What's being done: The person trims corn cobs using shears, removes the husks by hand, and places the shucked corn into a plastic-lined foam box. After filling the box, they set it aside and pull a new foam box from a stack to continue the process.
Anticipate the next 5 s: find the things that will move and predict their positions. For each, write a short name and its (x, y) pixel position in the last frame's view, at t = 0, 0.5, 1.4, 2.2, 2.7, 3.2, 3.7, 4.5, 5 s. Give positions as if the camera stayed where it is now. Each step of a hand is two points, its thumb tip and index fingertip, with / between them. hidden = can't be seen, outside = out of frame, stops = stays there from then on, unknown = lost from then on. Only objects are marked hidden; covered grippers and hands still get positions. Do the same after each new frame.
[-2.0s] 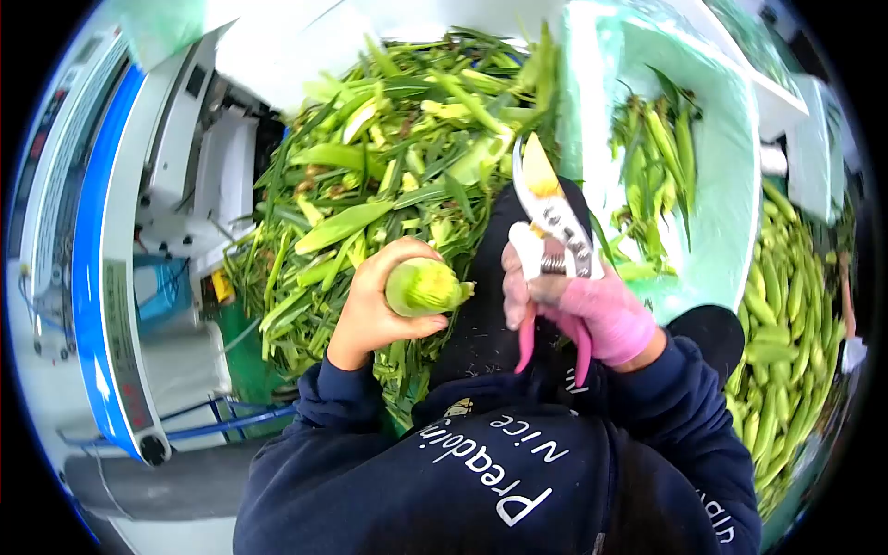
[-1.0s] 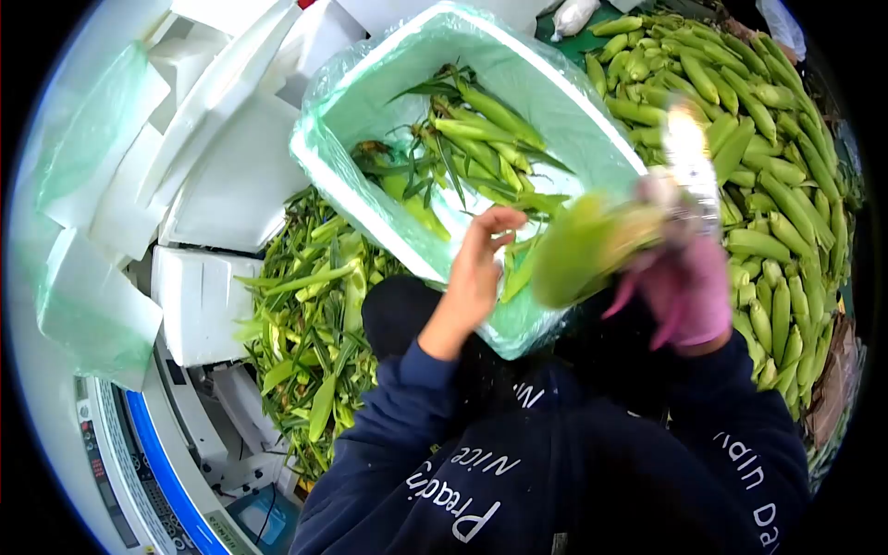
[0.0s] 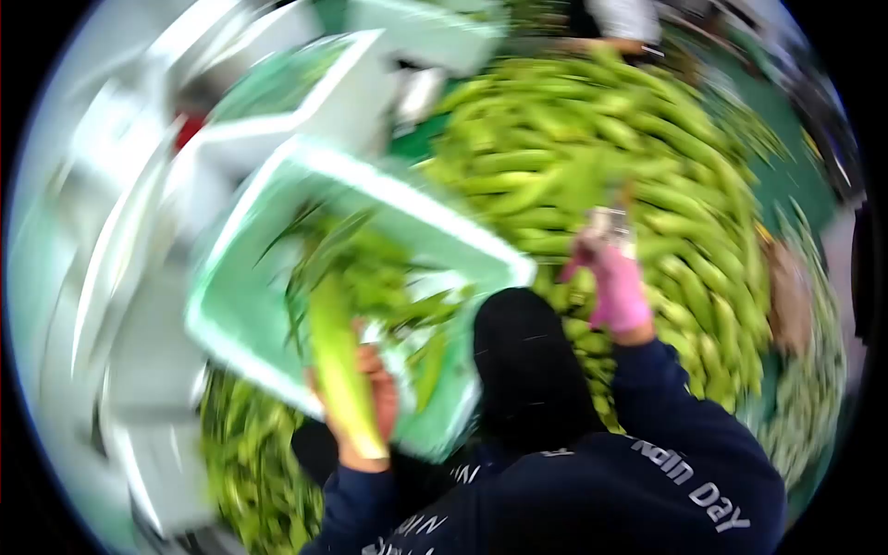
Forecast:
pink-handled pruning shears: (610, 233) (294, 471) (311, 518) (297, 510) (300, 528) (328, 522) outside (295, 547) (322, 518)
green ear of corn: (341, 364) (267, 477) (318, 532) outside (268, 532) (274, 541) outside outside (312, 545)
left hand: (304, 368)/(355, 325) (301, 494)/(269, 472) outside/(311, 528) outside/(253, 545) outside/(253, 530) outside/(253, 539) outside (339, 552)/(302, 546) (321, 550)/(297, 546)
right hand: (587, 249)/(580, 239) (319, 496)/(264, 454) (334, 543)/(320, 529) (316, 540)/(288, 506) (312, 553)/(281, 513) (340, 533)/(299, 504) outside outside (323, 543)/(308, 524)

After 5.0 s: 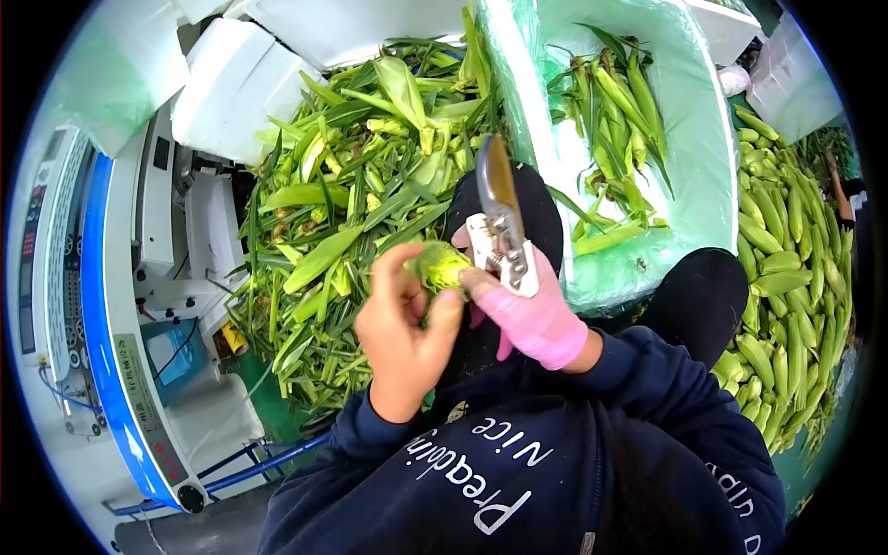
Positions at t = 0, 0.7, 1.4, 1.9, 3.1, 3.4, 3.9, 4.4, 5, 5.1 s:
pink-handled pruning shears: (508, 247) (583, 228) (812, 426) (804, 309) (513, 224) (448, 258) (401, 366) (370, 143) (442, 311) (464, 304)
green ear of corn: (440, 268) (480, 286) hidden hidden hidden hidden hidden hidden hidden hidden
green ear of corn: hidden hidden (598, 135) (627, 102) (344, 216) (318, 214) (324, 282) (364, 338) (365, 275) (341, 276)
left hand: (452, 283)/(413, 251) (409, 257)/(415, 203) (582, 116)/(577, 120) (627, 81)/(616, 80) (269, 199)/(300, 181) (244, 236)/(262, 207) (291, 232)/(309, 207) (319, 313)/(397, 298) (370, 285)/(368, 256) (347, 257)/(324, 232)
right hand: (468, 277)/(463, 239) (558, 263)/(527, 227) (821, 413)/(813, 404) (796, 306)/(796, 284) (495, 275)/(479, 220) (427, 315)/(418, 255) (414, 414)/(381, 377) (380, 162)/(348, 154) (444, 359)/(427, 333) (469, 353)/(442, 330)

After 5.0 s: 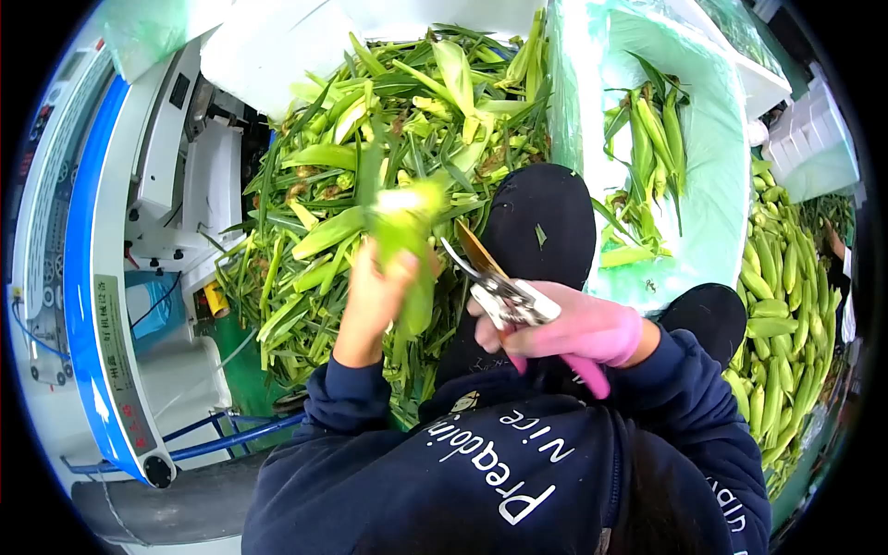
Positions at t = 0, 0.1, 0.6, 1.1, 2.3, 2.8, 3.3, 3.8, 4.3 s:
pink-handled pruning shears: (506, 297) (540, 292) (560, 241) (610, 230) (799, 404) (757, 456) (757, 387) (630, 268) (545, 257)
green ear of corn: (405, 250) (377, 247) (488, 282) (524, 263) (800, 336) hidden hidden hidden hidden
green ear of corn: hidden hidden hidden hidden (690, 156) (640, 151) (743, 196) (472, 182) (481, 247)
left hand: (417, 260)/(410, 231) (394, 226)/(365, 197) (516, 328)/(469, 203) (346, 235)/(321, 231) (663, 117)/(666, 123) (644, 150)/(639, 159) (735, 173)/(741, 164) (503, 176)/(470, 146) (487, 294)/(467, 229)
right hand: (507, 347)/(482, 318) (545, 342)/(507, 317) (537, 290)/(524, 271) (583, 258)/(567, 237) (798, 398)/(796, 386) (760, 451)/(757, 439) (756, 378)/(755, 364) (617, 297)/(632, 227) (554, 294)/(550, 251)

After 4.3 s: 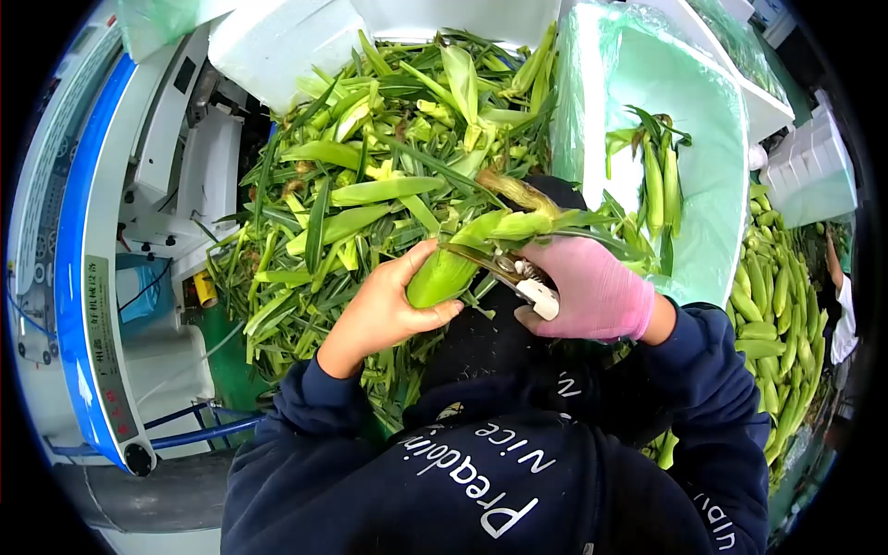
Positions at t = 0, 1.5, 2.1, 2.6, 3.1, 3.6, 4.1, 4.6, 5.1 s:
pink-handled pruning shears: (516, 277) (518, 275) (498, 273) (467, 291) (583, 262) (641, 272) (682, 269) (771, 484) outside
green ear of corn: (455, 264) (429, 224) (349, 324) (353, 275) (503, 294) (552, 276) (604, 285) (769, 409) hidden
left hand: (457, 312)/(442, 244) (321, 237)/(369, 205) (310, 247)/(369, 233) (376, 292)/(354, 253) (511, 340)/(482, 232) (510, 239)/(537, 231) (597, 245)/(607, 196) (707, 239)/(711, 230) (637, 212)/(644, 209)
right hand: (524, 315)/(522, 272) (488, 296)/(521, 217) (505, 341)/(449, 291) (455, 326)/(440, 311) (548, 296)/(526, 264) (603, 302)/(584, 267) (659, 291)/(642, 254) (762, 474)/(776, 461) outside

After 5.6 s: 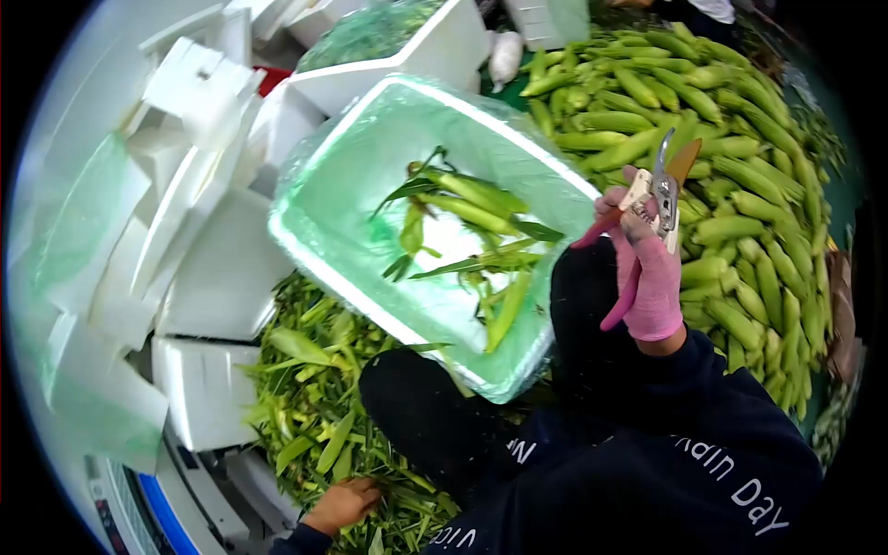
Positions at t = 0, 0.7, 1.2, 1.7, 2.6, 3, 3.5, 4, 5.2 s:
pink-handled pruning shears: (655, 201) (525, 205) (489, 223) (421, 382) (351, 427) (351, 423) (378, 417) (392, 396) (686, 193)
green ear of corn: (469, 214) (463, 198) (402, 178) (360, 404) (334, 468) (371, 457) (371, 444) (368, 444) hidden
left hand: (369, 499)/(374, 486) (484, 219)/(487, 205) (379, 163)/(389, 151) (334, 382)/(350, 367) (332, 491)/(324, 439) (411, 472)/(323, 428) (378, 447)/(334, 443) (320, 447)/(297, 432) (486, 175)/(480, 182)
right hand: (630, 219)/(625, 186) (529, 189)/(512, 207) (505, 189)/(482, 201) (442, 417)/(403, 383) (364, 446)/(360, 445) (358, 460)/(357, 441) (378, 448)/(357, 422) (385, 424)/(360, 414) (677, 195)/(674, 182)

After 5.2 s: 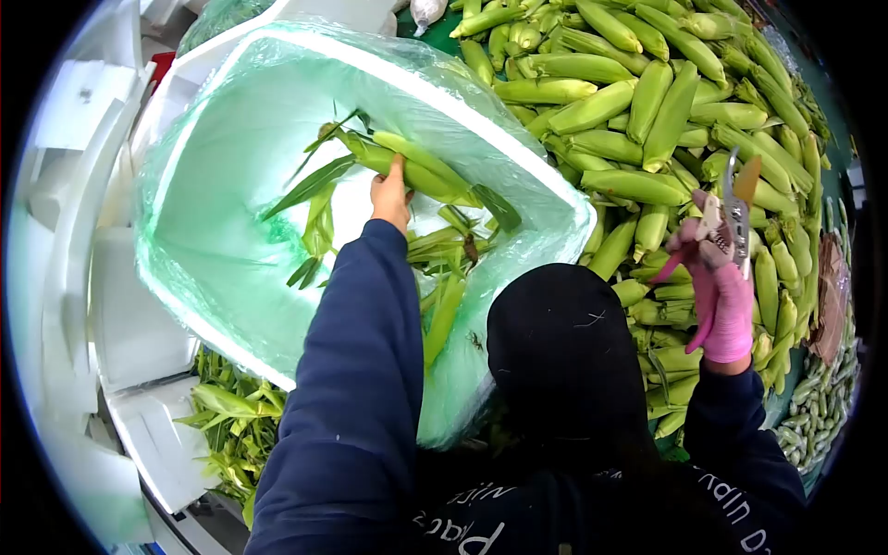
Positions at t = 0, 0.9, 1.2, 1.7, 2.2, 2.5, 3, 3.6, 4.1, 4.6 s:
pink-handled pruning shears: (726, 229) (367, 527) (353, 544) outside outside outside outside outside outside (495, 539)
green ear of corn: (413, 169) (329, 547) outside outside (254, 528) (254, 535) outside outside outside outside
left hand: (397, 155)/(393, 162) (344, 539)/(299, 501) outside/(313, 524) outside/(339, 544) outside/(229, 536) outside/(242, 542) outside/(281, 548) outside outside outside
right hand: (715, 240)/(701, 197) outside/(354, 514) outside/(363, 543) outside outside/(330, 552) outside outside outside outside outside/(422, 532)

